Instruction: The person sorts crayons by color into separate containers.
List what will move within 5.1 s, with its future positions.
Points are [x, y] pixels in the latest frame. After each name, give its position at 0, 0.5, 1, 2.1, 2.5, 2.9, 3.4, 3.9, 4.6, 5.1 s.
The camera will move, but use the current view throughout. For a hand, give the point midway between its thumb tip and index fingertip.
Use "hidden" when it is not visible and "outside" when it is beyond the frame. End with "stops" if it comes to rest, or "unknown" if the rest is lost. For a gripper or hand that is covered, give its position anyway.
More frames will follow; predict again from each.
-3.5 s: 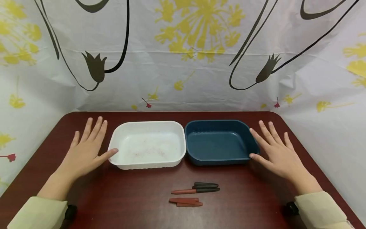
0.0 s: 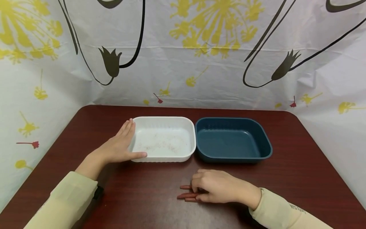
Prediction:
red crayon: [189, 196] [185, 188] [177, 177] [161, 147] [160, 142] [162, 144] [163, 148] stops
right hand: [200, 197] [195, 188] [186, 177] [170, 150] [169, 144] [169, 146] [170, 146] [174, 144] [185, 149] [191, 166]

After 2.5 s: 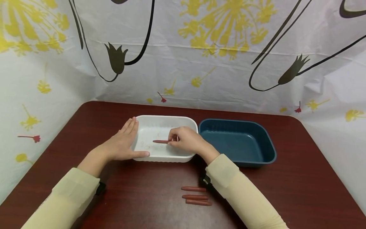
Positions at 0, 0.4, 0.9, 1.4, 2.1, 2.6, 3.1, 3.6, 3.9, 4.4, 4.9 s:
red crayon: [164, 142] [165, 145] [166, 148] stops
red crayon: [194, 189] [194, 189] [194, 189] [194, 189] [194, 189] [194, 189] [194, 189] [190, 187] [189, 189] [188, 187] [183, 185]
right hand: [172, 144] [172, 146] [173, 146] [177, 145] [189, 151] [195, 168] [194, 183] [195, 189] [195, 189] [194, 188] [189, 186]

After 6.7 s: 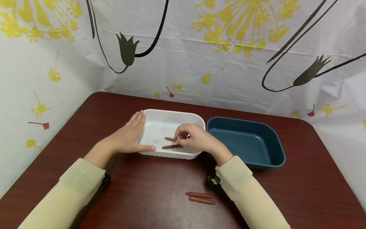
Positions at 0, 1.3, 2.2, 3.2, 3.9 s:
right hand: [179, 142] [176, 143] [183, 145] [196, 165] [201, 187]

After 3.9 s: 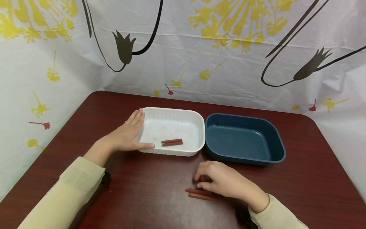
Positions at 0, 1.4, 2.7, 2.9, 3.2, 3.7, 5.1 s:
red crayon: [198, 191] [193, 182] [175, 137] [172, 134] [170, 134] [173, 136] [173, 137]
right hand: [200, 184] [197, 183] [179, 139] [177, 136] [174, 135] [176, 137] [196, 149]

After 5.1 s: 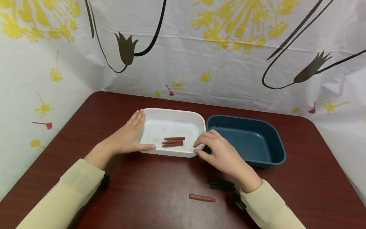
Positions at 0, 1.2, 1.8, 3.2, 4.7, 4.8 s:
red crayon: [202, 198] [200, 197] [201, 197] [181, 169] [174, 139] [174, 140]
right hand: [197, 150] [203, 198] [205, 199] [184, 171] [177, 140] [177, 141]

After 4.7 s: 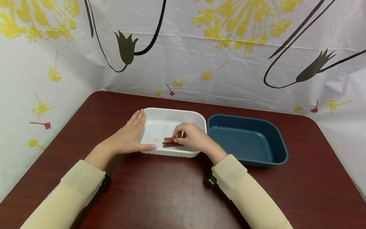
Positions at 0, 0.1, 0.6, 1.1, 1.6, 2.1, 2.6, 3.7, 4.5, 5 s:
right hand: [177, 140] [177, 141] [179, 142] [179, 140] [195, 137] [231, 132] [260, 133] [275, 145] unknown

